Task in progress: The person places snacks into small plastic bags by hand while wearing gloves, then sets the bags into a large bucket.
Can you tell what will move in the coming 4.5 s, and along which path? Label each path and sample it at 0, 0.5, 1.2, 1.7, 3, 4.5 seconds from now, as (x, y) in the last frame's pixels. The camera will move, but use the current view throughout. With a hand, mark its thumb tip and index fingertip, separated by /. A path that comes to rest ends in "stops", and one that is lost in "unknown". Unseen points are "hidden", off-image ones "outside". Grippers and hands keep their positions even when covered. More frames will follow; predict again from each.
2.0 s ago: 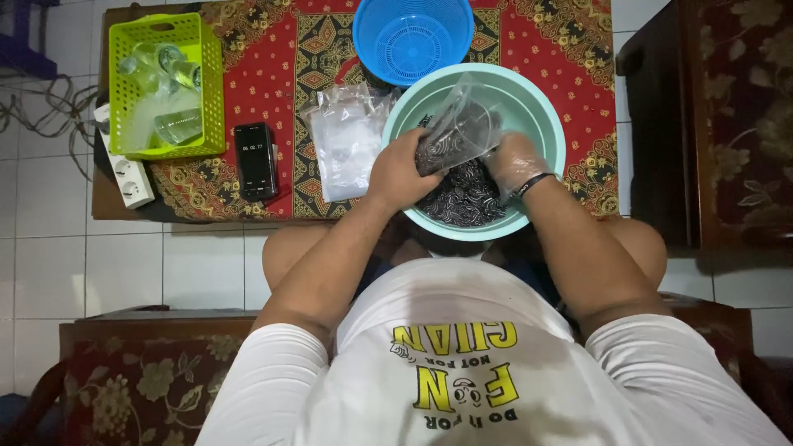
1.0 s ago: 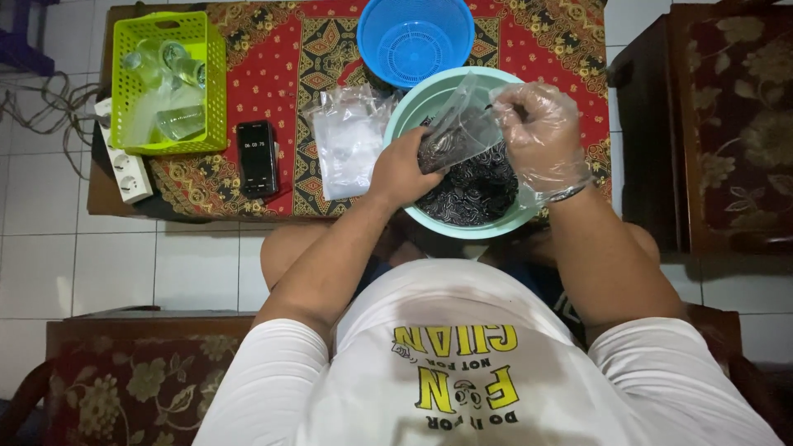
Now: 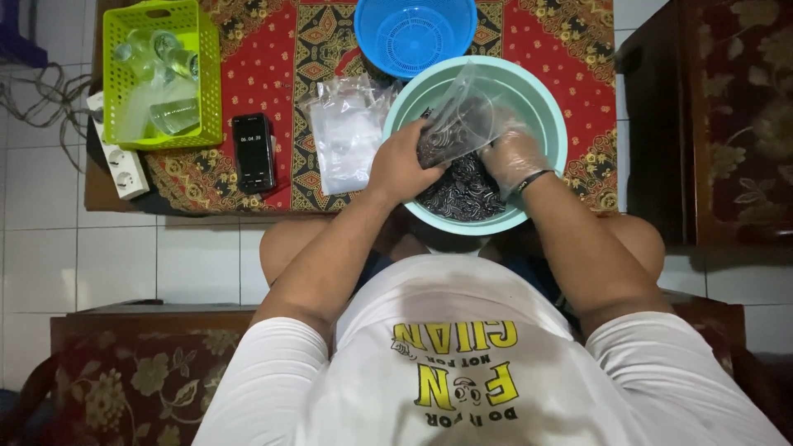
right hand: (476, 144)/(492, 147) (479, 150)/(488, 147) (504, 107)/(499, 101) (509, 84)/(506, 75) (494, 117)/(489, 116) (477, 137)/(474, 133)

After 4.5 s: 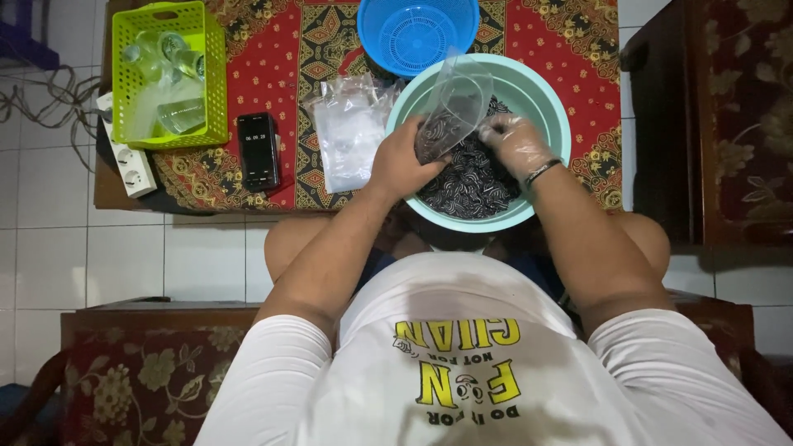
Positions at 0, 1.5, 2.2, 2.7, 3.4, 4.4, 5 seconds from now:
right hand: (479, 135)/(477, 131) (476, 154)/(480, 149) (471, 159)/(476, 150) (478, 143)/(478, 136) (526, 75)/(497, 65) (481, 165)/(488, 162) (481, 154)/(488, 153)

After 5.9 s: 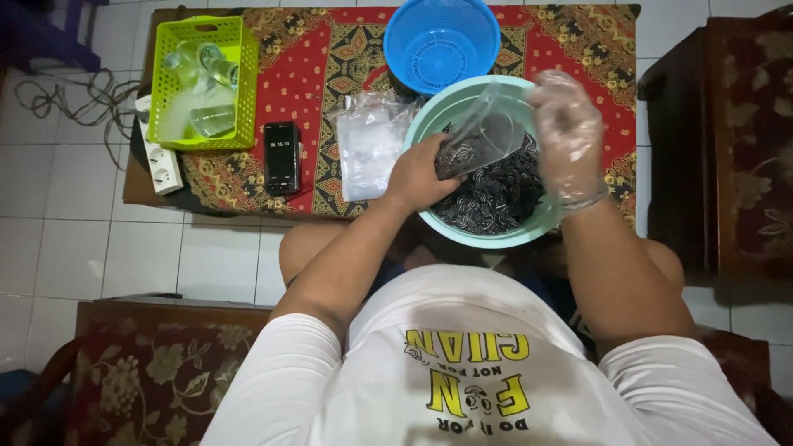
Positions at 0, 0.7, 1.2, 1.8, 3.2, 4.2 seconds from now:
right hand: (535, 99)/(532, 92) (478, 193)/(501, 180) (479, 186)/(497, 169) (461, 232)/(454, 197) (482, 173)/(524, 163) (492, 177)/(521, 173)

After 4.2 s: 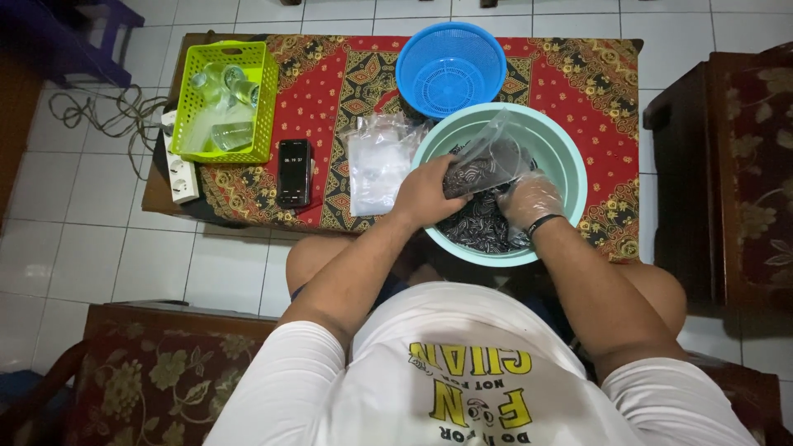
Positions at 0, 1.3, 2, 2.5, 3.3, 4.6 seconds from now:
right hand: (497, 197)/(525, 194) (489, 197)/(506, 198) (500, 198)/(509, 204) (494, 191)/(506, 198) (498, 190)/(505, 193) (495, 190)/(507, 200)

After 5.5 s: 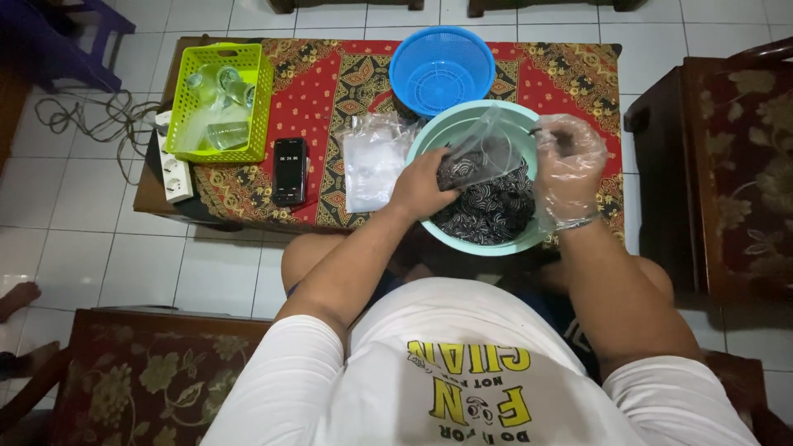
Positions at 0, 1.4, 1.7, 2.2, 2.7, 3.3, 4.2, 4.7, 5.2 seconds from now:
right hand: (539, 133)/(545, 124) (478, 203)/(493, 198) (478, 195)/(489, 189) (478, 183)/(488, 170) (485, 184)/(490, 180) (482, 192)/(496, 184) (490, 181)/(493, 179) (491, 178)/(495, 185) (491, 176)/(489, 170)

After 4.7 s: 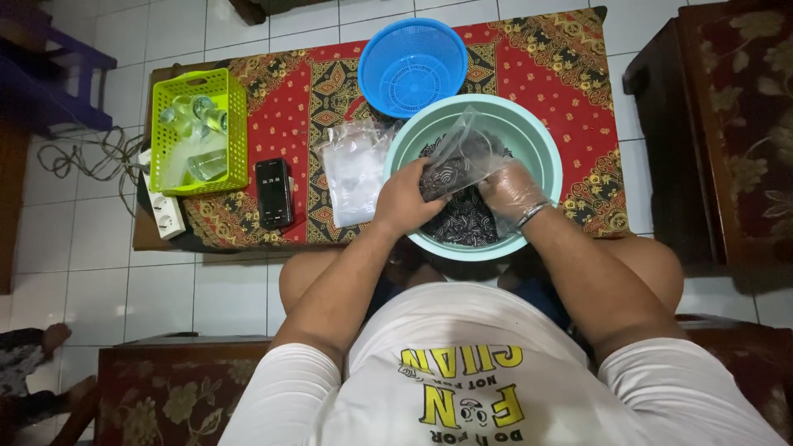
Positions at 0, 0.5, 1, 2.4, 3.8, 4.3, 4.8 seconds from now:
right hand: (472, 179)/(479, 185) (472, 178)/(470, 171) (479, 167)/(467, 153) (452, 215)/(469, 198) (471, 162)/(484, 155) (461, 173)/(472, 172) (479, 178)/(495, 173)

